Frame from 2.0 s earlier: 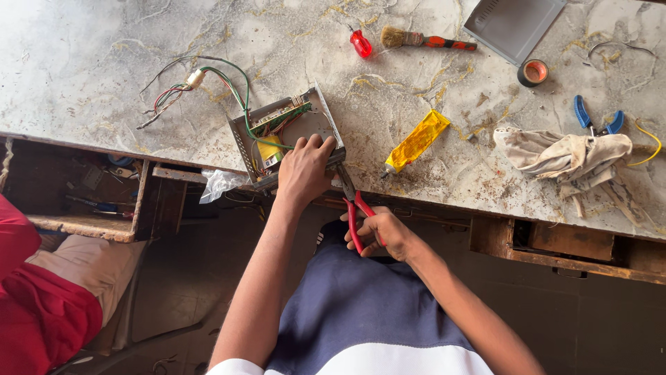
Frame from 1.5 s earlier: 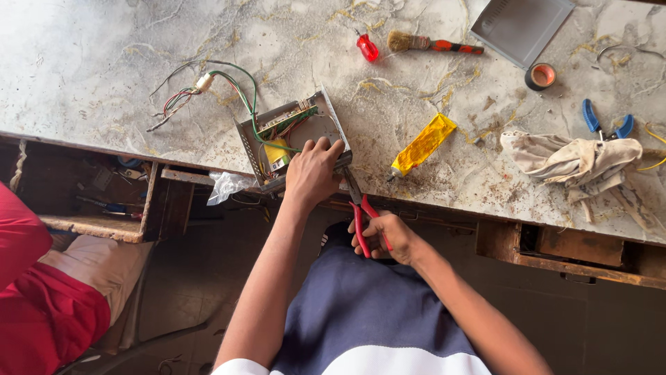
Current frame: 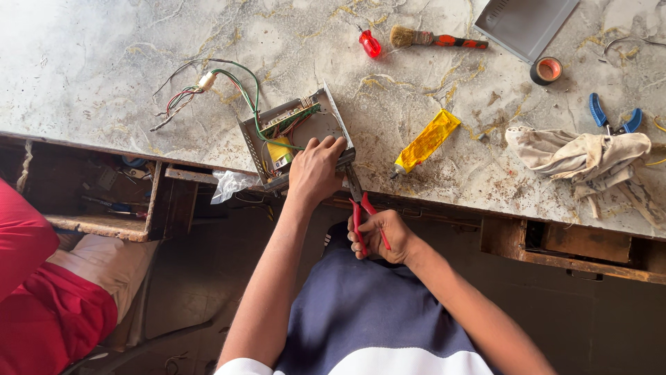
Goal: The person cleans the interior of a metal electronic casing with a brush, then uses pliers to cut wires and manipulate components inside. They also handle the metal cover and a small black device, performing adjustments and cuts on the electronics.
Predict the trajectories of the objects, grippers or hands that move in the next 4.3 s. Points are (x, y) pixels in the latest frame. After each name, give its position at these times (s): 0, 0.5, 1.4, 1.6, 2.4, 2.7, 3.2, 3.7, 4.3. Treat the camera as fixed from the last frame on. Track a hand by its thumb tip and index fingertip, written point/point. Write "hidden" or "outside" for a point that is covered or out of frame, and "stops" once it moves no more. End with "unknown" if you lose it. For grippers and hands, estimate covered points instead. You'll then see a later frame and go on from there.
left hand: (349, 174)/(350, 136) (350, 175)/(349, 137) (352, 175)/(349, 135) (352, 177)/(347, 137) (347, 174)/(347, 138) (348, 174)/(346, 142) (348, 173)/(347, 138) (366, 173)/(356, 183) (365, 176)/(373, 189)
right hand: (337, 209)/(321, 214) (348, 209)/(353, 196) (349, 212)/(336, 198) (351, 211)/(336, 192) (351, 212)/(338, 194) (347, 212)/(336, 192) (344, 211)/(333, 192) (348, 210)/(373, 184) (368, 187)/(336, 206)

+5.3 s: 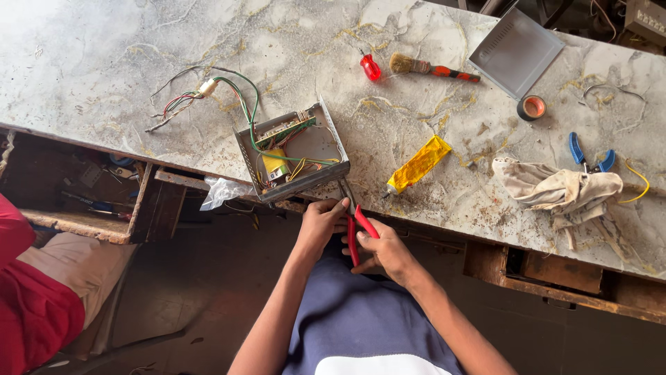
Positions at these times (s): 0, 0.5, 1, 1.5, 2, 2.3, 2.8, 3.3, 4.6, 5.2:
red-handled pliers: (357, 219) (356, 218) (357, 224) (348, 228) (352, 226) (352, 224) (353, 223) (351, 226) (416, 213) (377, 181)
open metal electronic casing with black front panel and wires: (292, 152) (292, 152) (292, 152) (292, 152) (292, 152) (292, 152) (292, 152) (292, 152) (296, 148) (294, 177)
left hand: (352, 191)/(357, 205) (348, 188)/(357, 204) (362, 200)/(358, 209) (358, 205)/(356, 215) (357, 202)/(363, 218) (354, 199)/(362, 215) (353, 197)/(364, 213) (354, 196)/(369, 210) (325, 153)/(304, 125) (307, 134)/(303, 128)
right hand: (349, 226)/(341, 212) (349, 223)/(342, 212) (352, 236)/(357, 216) (363, 216)/(339, 223) (348, 245)/(335, 239) (350, 244)/(342, 236) (349, 239)/(345, 233) (353, 247)/(368, 225) (397, 241)/(407, 211) (375, 197)/(383, 172)

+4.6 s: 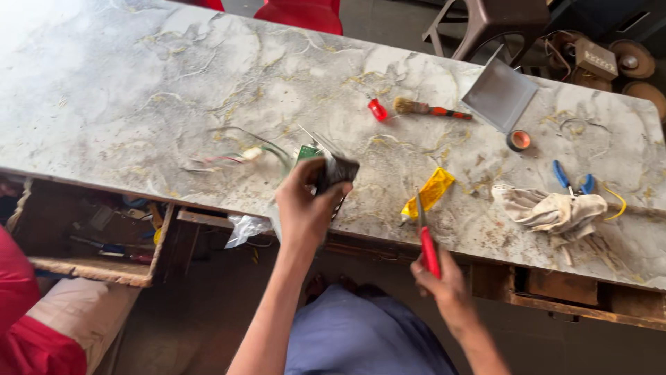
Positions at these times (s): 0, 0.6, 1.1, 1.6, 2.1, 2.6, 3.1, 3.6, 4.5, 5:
red-handled pliers: (428, 240) (390, 211) (384, 174) (389, 124) (342, 97) (343, 106) (340, 99) (354, 81) (350, 106) (331, 104)
open metal electronic casing with black front panel and wires: (321, 185) (320, 213) (293, 207) (314, 205) (323, 206) (325, 202) (319, 201) stops
left hand: (348, 189)/(327, 164) (330, 172)/(324, 166) (298, 160)/(304, 160) (325, 170)/(320, 161) (333, 170)/(327, 163) (335, 165)/(304, 152) (332, 166)/(322, 142) stops
right hand: (414, 267)/(418, 237) (389, 226)/(394, 203) (372, 178)/(395, 156) (409, 93)/(408, 99) (359, 68)/(361, 55) (350, 90)/(359, 68) (355, 85)/(358, 61) (386, 54)/(367, 60) (368, 87)/(372, 50) (348, 87)/(334, 66)

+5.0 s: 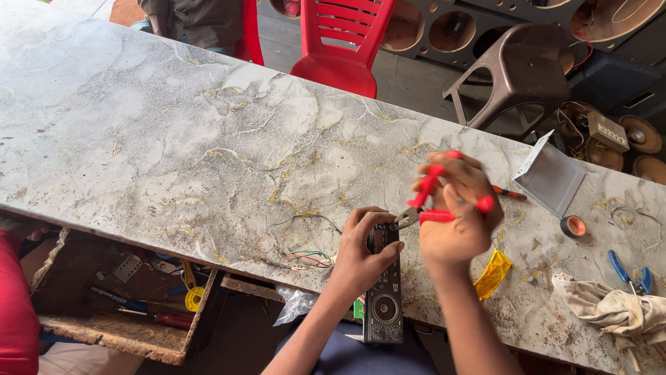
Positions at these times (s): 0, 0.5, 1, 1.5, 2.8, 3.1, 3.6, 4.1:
red-handled pliers: (432, 204) (419, 177) (452, 191) (435, 187) (419, 185) (421, 177) (429, 187) (435, 190)
open metal electronic casing with black front panel and wires: (382, 283) (375, 278) (380, 282) (380, 279) (376, 276) (377, 277) (385, 276) (373, 268)
left hand: (399, 248)/(390, 221) (405, 225)/(395, 215) (388, 226)/(406, 208) (377, 229)/(394, 208) (393, 222)/(398, 211) (394, 223)/(395, 208) (394, 223)/(397, 208) (389, 225)/(393, 217)
right hand: (454, 191)/(439, 167) (476, 155)/(436, 133) (476, 150)/(488, 131) (453, 164)/(460, 132) (462, 154)/(416, 132) (443, 178)/(477, 125) (442, 157)/(462, 144) (467, 165)/(421, 150)

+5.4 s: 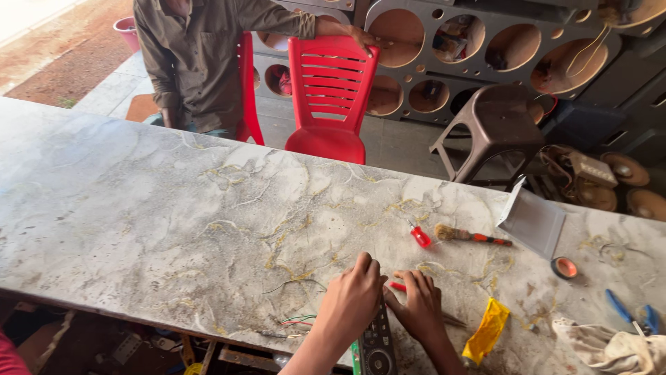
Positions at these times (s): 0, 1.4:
open metal electronic casing with black front panel and wires: (375, 339) (378, 312)
left hand: (382, 287)/(375, 279) (378, 279)/(356, 271)
right hand: (384, 288)/(396, 271) (387, 275)/(395, 274)

